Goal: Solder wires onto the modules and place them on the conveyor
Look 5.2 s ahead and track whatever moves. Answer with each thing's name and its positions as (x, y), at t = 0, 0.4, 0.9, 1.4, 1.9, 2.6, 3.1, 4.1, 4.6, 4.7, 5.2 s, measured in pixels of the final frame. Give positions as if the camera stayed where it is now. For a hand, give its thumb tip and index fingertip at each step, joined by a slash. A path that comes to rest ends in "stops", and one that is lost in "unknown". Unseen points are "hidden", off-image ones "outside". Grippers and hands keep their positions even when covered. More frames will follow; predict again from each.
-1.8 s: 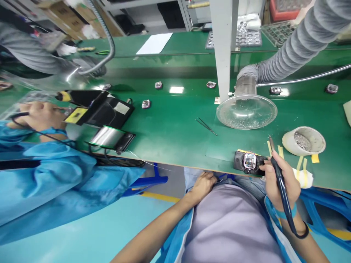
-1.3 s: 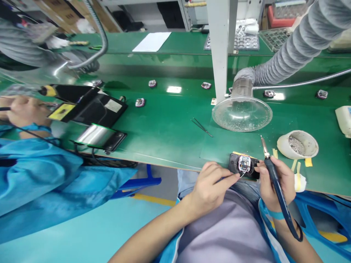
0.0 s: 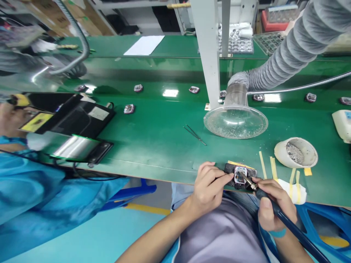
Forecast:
soldering iron: (277, 210) (277, 210) (277, 210) (280, 198) (265, 204) (257, 207) (266, 203) (266, 202) (266, 202) (266, 202) (283, 213)
black tweezers: (195, 135) (195, 135) (195, 135) (193, 134) (193, 135) (187, 143) (213, 165) (212, 166) (213, 166) (213, 166) (218, 176)
left hand: (220, 177)/(234, 177) (221, 177)/(234, 177) (222, 176)/(236, 176) (202, 153)/(211, 144) (186, 139)/(191, 137) (190, 149)/(193, 147) (224, 168)/(229, 167) (225, 168)/(229, 167) (225, 168)/(229, 167) (225, 168)/(230, 167) (229, 173)/(235, 171)
right hand: (259, 197)/(259, 187) (259, 197)/(258, 188) (259, 195)/(258, 187) (263, 188)/(270, 172) (247, 196)/(258, 170) (239, 193)/(249, 171) (250, 193)/(261, 168) (250, 192)/(259, 168) (250, 192)/(259, 168) (250, 192)/(258, 169) (265, 198)/(262, 183)

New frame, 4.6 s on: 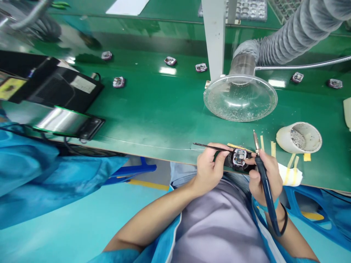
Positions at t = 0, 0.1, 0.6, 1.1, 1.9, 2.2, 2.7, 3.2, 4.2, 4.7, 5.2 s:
soldering iron: (265, 183) (265, 183) (281, 193) (279, 194) (283, 193) (282, 193) (280, 193) (279, 194) (280, 184) (274, 185) (269, 179)
black tweezers: (212, 147) (212, 147) (217, 156) (218, 158) (212, 152) (213, 153) (217, 156) (218, 158) (203, 130) stops
small square module: (239, 157) (239, 157) (239, 157) (239, 157) (239, 157) (239, 157) (239, 157) (239, 157) (241, 158) (185, 103) hidden
left hand: (225, 149)/(229, 149) (225, 150)/(230, 149) (229, 155)/(235, 153) (228, 155)/(236, 156) (225, 153)/(231, 153) (227, 153)/(232, 153) (229, 154)/(234, 153) (231, 155)/(236, 153) (238, 153)/(239, 145) (180, 99)/(181, 100) (145, 62)/(135, 55)
right hand: (250, 173)/(261, 151) (249, 173)/(261, 151) (264, 180)/(262, 165) (261, 180)/(258, 169) (269, 181)/(264, 169) (269, 180)/(264, 170) (263, 180)/(261, 170) (262, 180)/(260, 169) (266, 164)/(275, 151) (260, 164)/(271, 153) (256, 162)/(271, 155)

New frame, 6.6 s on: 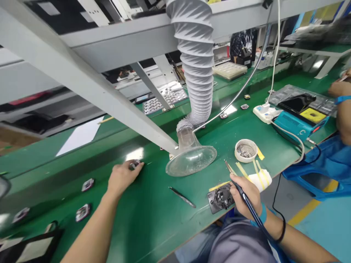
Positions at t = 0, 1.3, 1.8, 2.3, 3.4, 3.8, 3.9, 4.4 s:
soldering iron: (248, 203) (261, 185) (245, 195) (253, 202) (247, 197) (231, 207) (231, 206) (233, 201)
black tweezers: (182, 197) (182, 197) (182, 197) (182, 197) (182, 197) (174, 198) (174, 198) (172, 209)
thin solder wire: hidden hidden (167, 239) (172, 226) (169, 235) stops
right hand: (235, 187)/(230, 175) (244, 174)/(247, 161) (227, 192)/(225, 177) (238, 202)/(234, 193) (232, 198)/(228, 182) (220, 217)/(213, 189) (220, 213)/(214, 185) (222, 205)/(217, 179)

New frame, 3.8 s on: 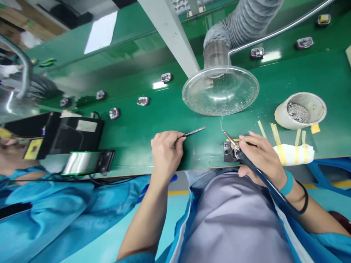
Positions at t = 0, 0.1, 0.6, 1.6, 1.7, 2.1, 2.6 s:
soldering iron: (258, 172) (258, 170) (263, 167) stops
black tweezers: (189, 134) (190, 134) (185, 144) (205, 147) (205, 147) (205, 148) (208, 150)
left hand: (183, 136)/(185, 136) (183, 137)/(184, 138) (208, 141)/(204, 140) (225, 145)/(223, 144) (225, 145)/(223, 144) (226, 145)/(223, 145) (227, 146)/(226, 146)
right hand: (237, 172)/(241, 143) (238, 169)/(243, 140) (243, 163)/(251, 134) (241, 164)/(246, 135) (241, 164)/(245, 135) (241, 164)/(246, 136) (243, 164)/(249, 135)

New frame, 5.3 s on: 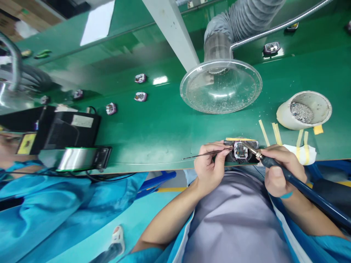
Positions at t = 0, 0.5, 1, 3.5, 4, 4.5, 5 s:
soldering iron: hidden hidden (287, 180) (264, 169) (255, 167) (276, 170) (275, 163)
black tweezers: (207, 153) (211, 156) (214, 157) (194, 127) stops
small square module: (241, 150) (241, 150) (241, 150) hidden hidden (130, 114) (125, 115)
left hand: (226, 149)/(224, 148) (229, 149)/(229, 149) (232, 149)/(231, 150) unknown

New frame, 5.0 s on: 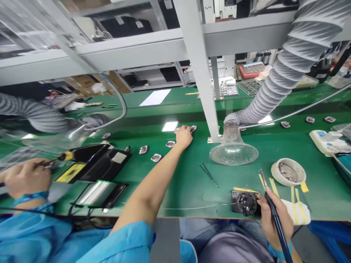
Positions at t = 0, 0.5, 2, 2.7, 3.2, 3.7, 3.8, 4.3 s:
soldering iron: (274, 216) (276, 220) (278, 220) (304, 224) (278, 221) (288, 231) (287, 231) (284, 231)
thin solder wire: (195, 207) (195, 207) (195, 207) (195, 207) (189, 212) (193, 199) stops
small square module: (194, 128) (194, 128) (221, 190) (247, 201) stops
left hand: (193, 132)/(191, 129) (189, 137)/(186, 132) (222, 194)/(220, 180) (250, 212)/(251, 192) (225, 214)/(230, 215) (229, 202)/(240, 199) stops
right hand: (262, 202)/(267, 190) (261, 204)/(266, 191) (262, 203)/(266, 190) (287, 203)/(299, 192) (259, 201)/(263, 190) (269, 218)/(264, 204) (269, 218)/(264, 206) (266, 217)/(262, 209)

